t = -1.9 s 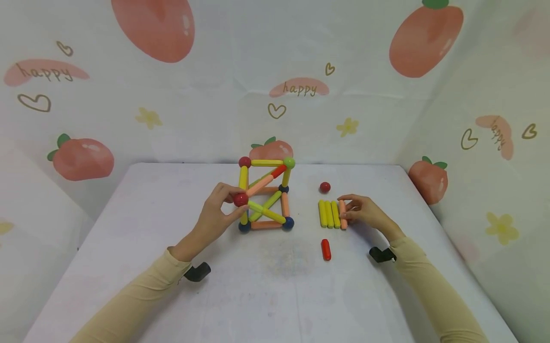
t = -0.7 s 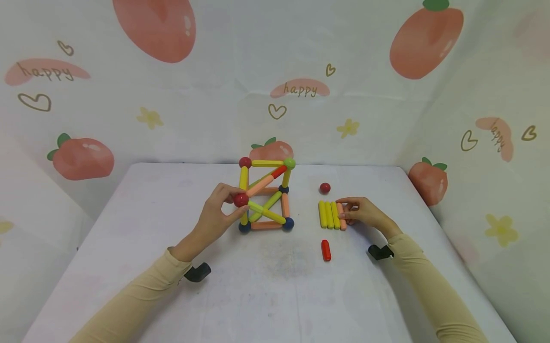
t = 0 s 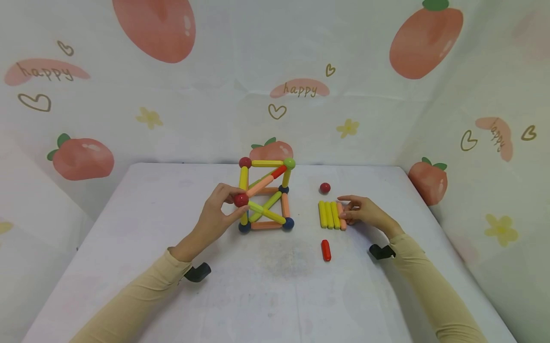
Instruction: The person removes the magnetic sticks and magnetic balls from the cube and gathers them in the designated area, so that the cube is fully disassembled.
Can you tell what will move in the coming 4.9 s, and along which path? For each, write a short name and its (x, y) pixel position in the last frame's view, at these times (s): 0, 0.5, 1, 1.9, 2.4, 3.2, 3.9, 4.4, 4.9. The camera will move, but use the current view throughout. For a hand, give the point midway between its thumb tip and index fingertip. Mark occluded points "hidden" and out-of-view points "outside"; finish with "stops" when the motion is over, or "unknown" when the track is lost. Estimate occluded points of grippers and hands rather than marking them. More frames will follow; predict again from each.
long pink magnetic stick: (260, 186) (260, 186) (260, 186) (260, 184) (263, 186) (305, 196) (350, 207) (350, 215) (349, 216)
right hand: (338, 209) (319, 193) (260, 190) (256, 180) (257, 181) (301, 188) (347, 198) (347, 207) (345, 207)

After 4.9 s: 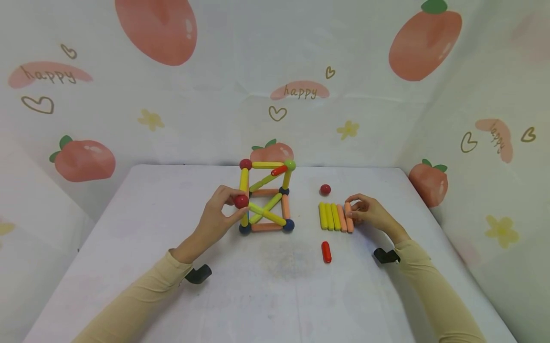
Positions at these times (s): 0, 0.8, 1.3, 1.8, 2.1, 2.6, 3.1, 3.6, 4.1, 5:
short red magnetic stick: (279, 171) (279, 171) (279, 171) (279, 171) (279, 171) (279, 171) (279, 172) (279, 169) (280, 167) (301, 180)
right hand: (345, 209) (342, 210) (342, 211) (344, 207) (341, 196) (298, 175) (273, 172) (273, 170) (274, 168) (294, 183)

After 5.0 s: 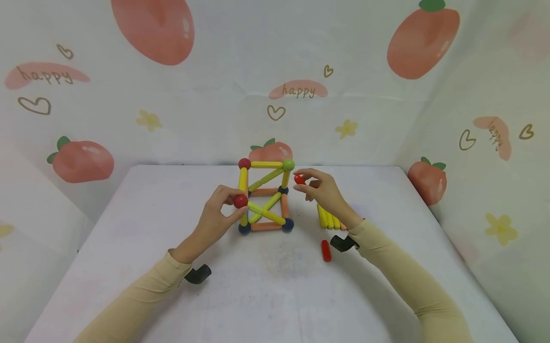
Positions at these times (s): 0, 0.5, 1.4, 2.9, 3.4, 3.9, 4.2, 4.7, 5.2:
short red magnetic stick: (300, 179) (322, 211) (334, 250) stops
right hand: (293, 182) (316, 213) (329, 248) (331, 236) (298, 205) (261, 208) (253, 204) (243, 203) (245, 205)

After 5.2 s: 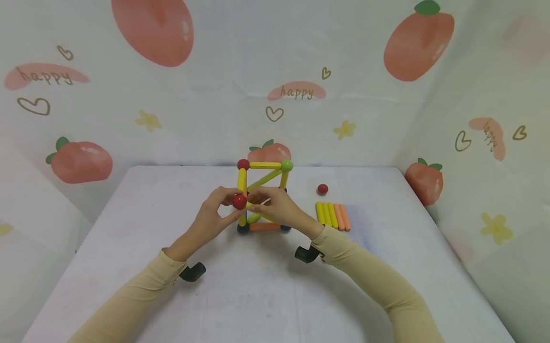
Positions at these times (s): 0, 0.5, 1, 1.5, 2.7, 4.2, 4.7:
short lime green magnetic stick: (252, 207) (251, 207) (252, 201) (258, 194) (340, 248) (338, 253) (338, 253)
right hand: (244, 205) (242, 207) (243, 202) (254, 193) (336, 245) (330, 232) (271, 215)

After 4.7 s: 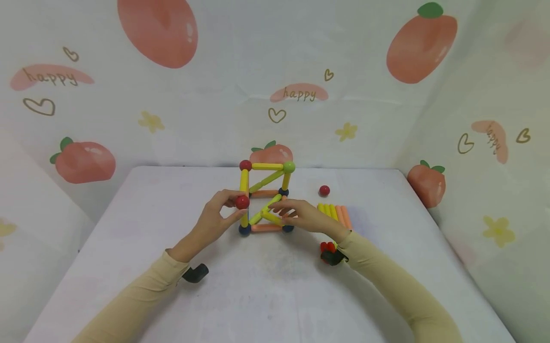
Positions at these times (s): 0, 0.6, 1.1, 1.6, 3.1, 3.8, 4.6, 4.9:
long yellow magnetic stick: (273, 218) (273, 219) (273, 215) (290, 193) (317, 213) stops
left hand: (242, 205) (243, 204) (243, 204) (243, 204) (243, 204) (243, 205) (244, 160) (245, 164)
right hand: (273, 216) (267, 219) (265, 216) (284, 192) (311, 207) (311, 210) (245, 202) (235, 205)

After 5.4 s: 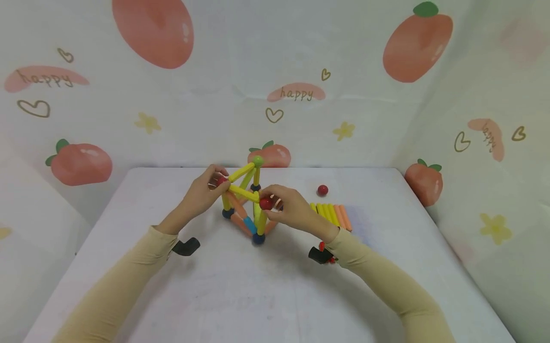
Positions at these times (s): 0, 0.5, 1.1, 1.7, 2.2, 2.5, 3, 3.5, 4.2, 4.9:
red magnetic ball: (266, 203) (275, 204) (275, 207) (275, 207) (275, 206) (284, 196) (326, 177) (337, 189) stops
magnetic stick and ball cube: (253, 203) (251, 210) (250, 211) (250, 211) (250, 211) (250, 211) (251, 211) (254, 213) stops
left hand: (225, 180) (231, 209) (234, 211) (234, 211) (234, 211) (235, 211) (234, 213) (238, 215) stops
right hand: (258, 207) (267, 208) (266, 211) (269, 207) (265, 207) (275, 197) (322, 175) (333, 187) (335, 183) (277, 224)

